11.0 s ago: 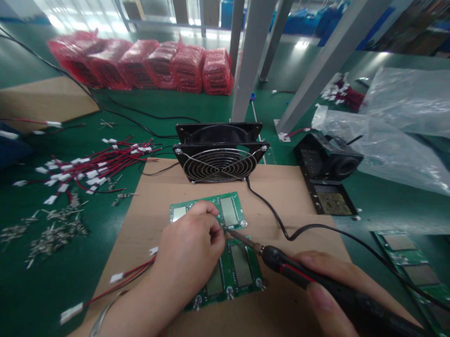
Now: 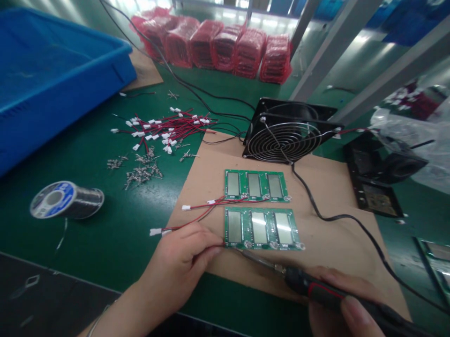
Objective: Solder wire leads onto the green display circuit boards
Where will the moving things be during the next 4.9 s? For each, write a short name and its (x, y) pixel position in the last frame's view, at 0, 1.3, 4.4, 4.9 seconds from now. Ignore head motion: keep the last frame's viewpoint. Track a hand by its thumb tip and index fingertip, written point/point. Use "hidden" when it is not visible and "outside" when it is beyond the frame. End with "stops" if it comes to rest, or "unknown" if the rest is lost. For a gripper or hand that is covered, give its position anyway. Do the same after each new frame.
black and red soldering iron: (322, 292) (305, 277) hidden hidden
red and black wire lead with white connector: (169, 231) (168, 230) (195, 232) (195, 232)
red and black wire lead with white connector: hidden hidden (206, 186) (250, 261)
left hand: (216, 243)/(224, 246) (216, 243)/(218, 253) (201, 183)/(198, 191) (244, 258)/(247, 269)
right hand: (337, 286)/(325, 279) (315, 273)/(304, 268) unknown

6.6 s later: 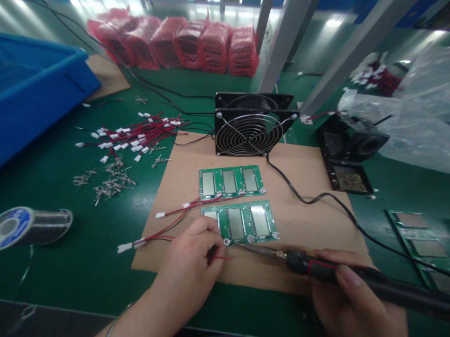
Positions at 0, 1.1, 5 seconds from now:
black and red soldering iron: (320, 270) (322, 271) (368, 253)
red and black wire lead with white connector: (223, 257) (230, 248) (197, 254)
left hand: (217, 244)/(225, 255) (223, 246)/(228, 257) (201, 210)/(203, 214)
right hand: (328, 260)/(321, 260) (335, 262)/(326, 263) (401, 250)/(375, 245)

